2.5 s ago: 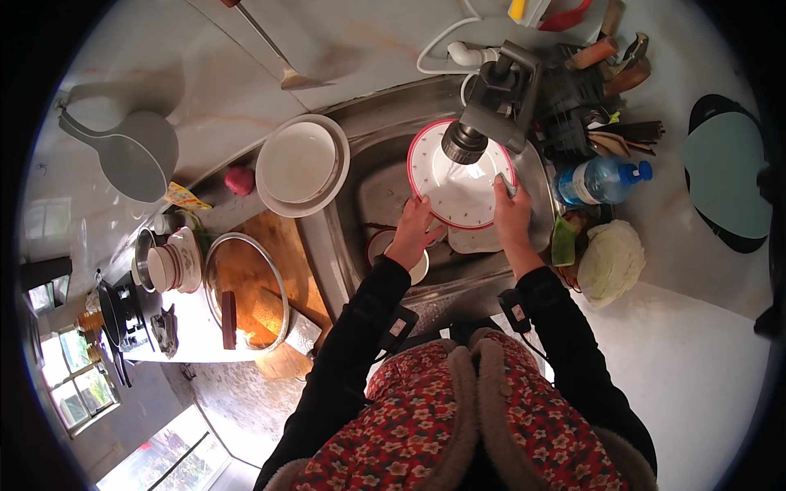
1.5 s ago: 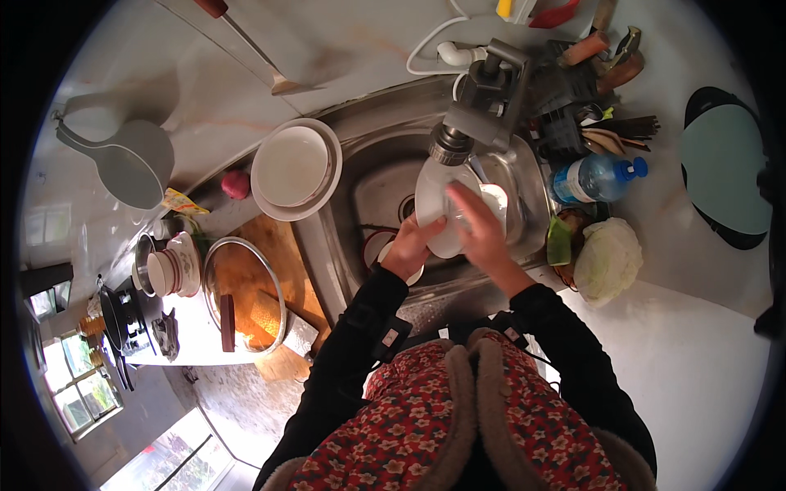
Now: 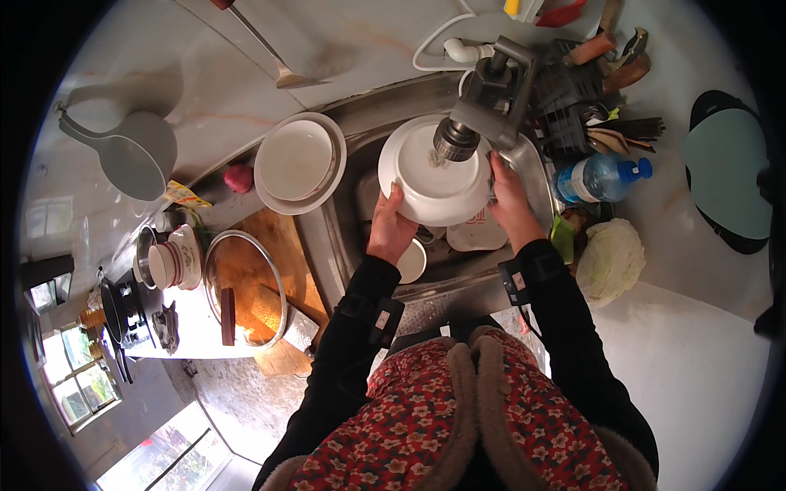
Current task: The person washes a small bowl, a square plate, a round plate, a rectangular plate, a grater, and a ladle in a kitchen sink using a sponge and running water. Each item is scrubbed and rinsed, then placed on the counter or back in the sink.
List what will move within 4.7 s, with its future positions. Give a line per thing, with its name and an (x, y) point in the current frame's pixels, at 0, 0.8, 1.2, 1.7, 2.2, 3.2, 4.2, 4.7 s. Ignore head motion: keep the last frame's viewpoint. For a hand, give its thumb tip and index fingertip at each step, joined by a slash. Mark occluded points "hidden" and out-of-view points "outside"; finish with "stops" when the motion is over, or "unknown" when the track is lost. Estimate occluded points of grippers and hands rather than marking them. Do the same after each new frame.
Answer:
round white plate with red rim: (435, 171) (442, 157) (436, 184) (445, 204) (445, 206) (432, 186) stops
small gray scouring pad: (493, 184) (469, 191) (430, 218) (491, 190) (491, 204) (470, 212) (470, 219) (473, 206)
left hand: (395, 184)/(403, 170) (410, 181)/(417, 177) (400, 192)/(419, 190) (409, 199)/(419, 196) (432, 239)/(429, 217) (431, 230)/(428, 209) (422, 226)/(417, 203) (420, 227)/(419, 210)
right hand: (496, 151)/(481, 156) (450, 194)/(449, 181) (445, 242)/(435, 224) (478, 187)/(484, 170) (473, 196)/(478, 203) (463, 191)/(465, 204) (463, 199)/(458, 211) (456, 198)/(458, 201)

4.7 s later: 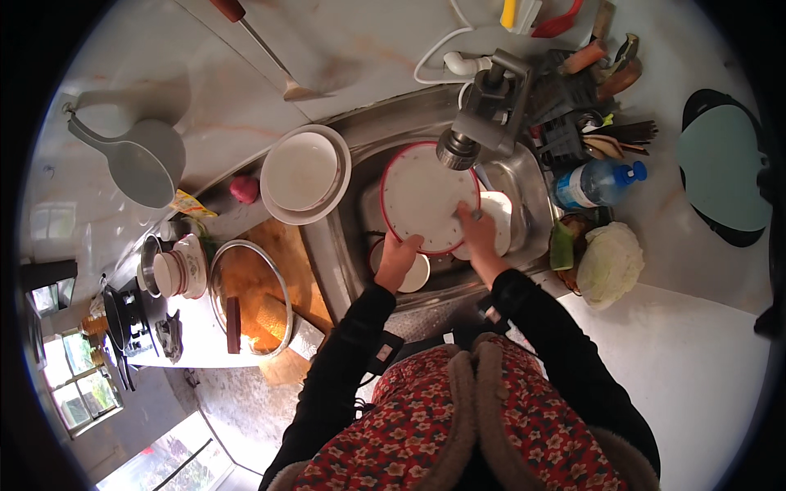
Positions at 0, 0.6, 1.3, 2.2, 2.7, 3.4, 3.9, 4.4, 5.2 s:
round white plate with red rim: (430, 198) (427, 196) (426, 198) (439, 220) (451, 206) (448, 175) (436, 200) (432, 201) (449, 179)
small gray scouring pad: (474, 215) (465, 226) (466, 225) (499, 220) hidden hidden hidden hidden hidden
left hand: (423, 237)/(422, 220) (420, 235)/(416, 214) (420, 241)/(416, 215) (425, 257)/(428, 237) (436, 242)/(437, 222) (412, 196)/(409, 189) (414, 203)/(425, 193) (406, 209)/(417, 197) (394, 183)/(416, 176)
right hand: (458, 208)/(460, 211) (458, 210)/(456, 218) (456, 208)/(457, 217) (496, 200)/(498, 206) (495, 197)/(479, 194) (482, 181)/(478, 165) (445, 249)/(434, 215) (435, 228)/(441, 190) (499, 163)/(483, 159)

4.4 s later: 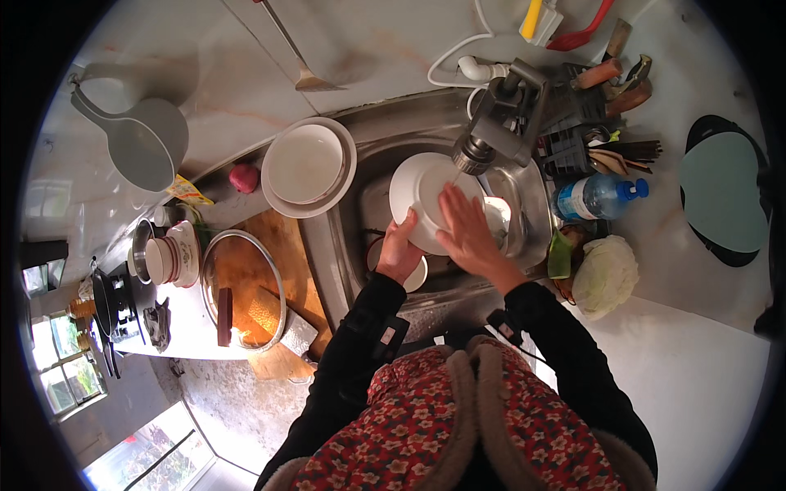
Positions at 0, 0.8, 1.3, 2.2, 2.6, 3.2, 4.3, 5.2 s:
round white plate with red rim: (436, 203) (454, 182) (451, 161) (458, 164) (444, 184) (472, 177) (452, 185) (442, 197)
left hand: (410, 209)/(421, 198) (398, 182)/(420, 177) (423, 196)/(433, 185) (395, 183)/(398, 180) (408, 185)/(415, 175) (433, 181)/(438, 177) (438, 221)/(432, 188) (432, 235)/(432, 209)
right hand: (437, 230)/(445, 192) (505, 170)/(489, 165) (510, 168)/(488, 158) (495, 175)/(481, 166) (426, 233)/(418, 204) (511, 167)/(505, 163) (475, 193)/(467, 190) (470, 199)/(465, 196)

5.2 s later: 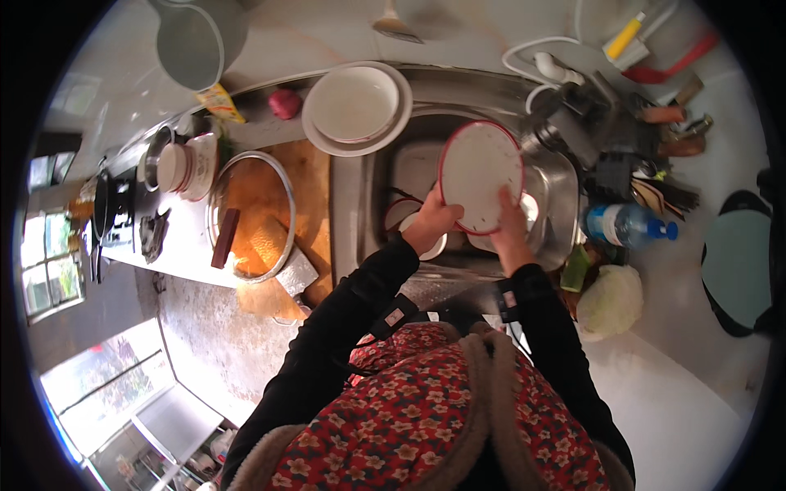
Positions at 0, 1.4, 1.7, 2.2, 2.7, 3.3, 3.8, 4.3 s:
round white plate with red rim: (481, 177) (497, 175) (458, 181) (356, 203) (303, 200) (291, 192) (299, 186) (299, 185)
square white plate with red character: (524, 215) (524, 215) (524, 215) (524, 215) (524, 215) (524, 215) (524, 215) (499, 220)
left hand: (464, 209)/(470, 185) (472, 201)/(462, 178) (436, 208)/(431, 181) (356, 234)/(362, 222) (309, 229)/(316, 217) (301, 216)/(307, 207) (306, 216)/(299, 213) (352, 235)/(342, 233)
right hand: (506, 188)/(501, 184) (492, 194)/(481, 196) (479, 195)/(473, 193) (465, 204)/(454, 207) (460, 214)/(452, 215) (464, 218)/(457, 219) (479, 216)/(473, 215) (515, 197)/(518, 186)

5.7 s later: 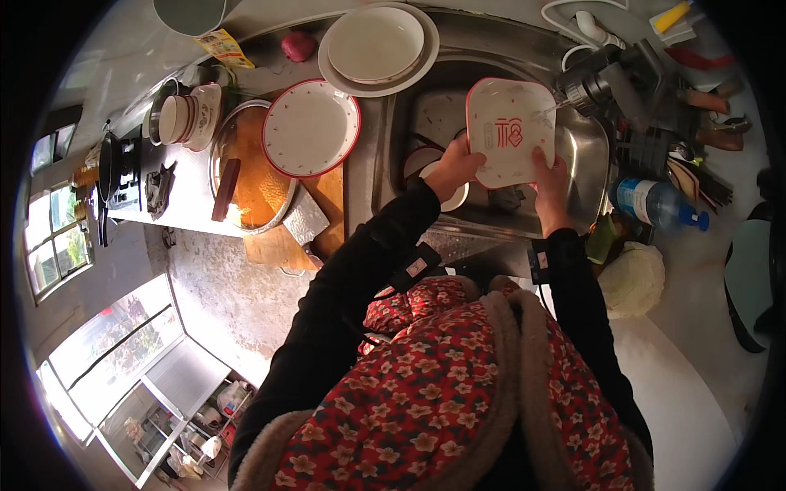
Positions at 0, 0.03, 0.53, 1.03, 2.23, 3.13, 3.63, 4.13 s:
square white plate with red character: (510, 131) (510, 131) (509, 132) (503, 134) (528, 128) (544, 128) (525, 130) (537, 142)
left hand: (485, 156)/(492, 141) (484, 155)/(491, 140) (485, 160)/(489, 129) (486, 161)/(484, 123) (506, 165)/(518, 145) (501, 138)/(503, 139) (503, 130)/(517, 127) (507, 134)/(521, 130)
right hand: (532, 151)/(535, 149) (532, 150)/(536, 148) (529, 143)/(530, 142) (534, 153)/(529, 158) (561, 137)/(567, 134) (579, 137)/(575, 129) (504, 184)/(520, 141) (565, 113)/(561, 105)

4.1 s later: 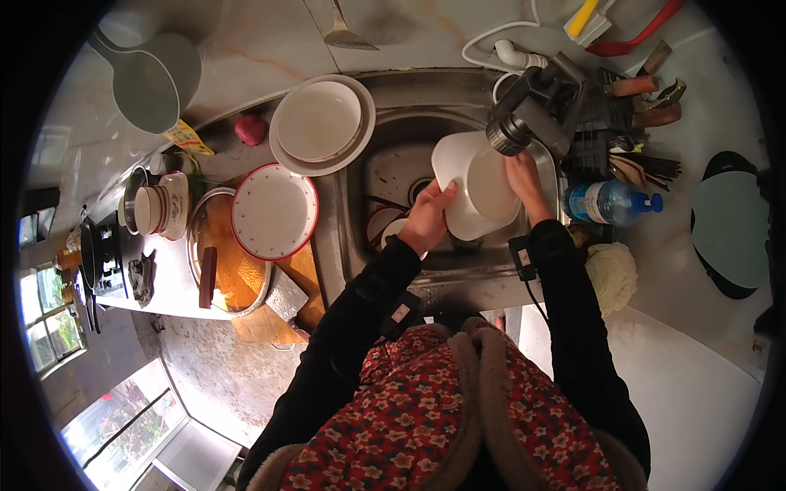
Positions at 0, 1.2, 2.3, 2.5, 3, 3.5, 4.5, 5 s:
square white plate with red character: (479, 184) (446, 150) (444, 170) (452, 172) (462, 148) (468, 155) (454, 186) (482, 167)
left hand: (452, 182)/(464, 174) (403, 158)/(418, 159) (414, 182)/(425, 178) (421, 177)/(432, 176) (441, 171)/(453, 169) (454, 195)/(453, 174) (431, 218)/(443, 204) (448, 175)/(454, 174)
right hand: (503, 144)/(499, 137) (485, 142)/(476, 138) (464, 207)/(459, 187) (499, 174)/(509, 144) (518, 163)/(524, 155) (496, 167)/(494, 166) (488, 160)/(486, 167) (521, 161)/(522, 160)

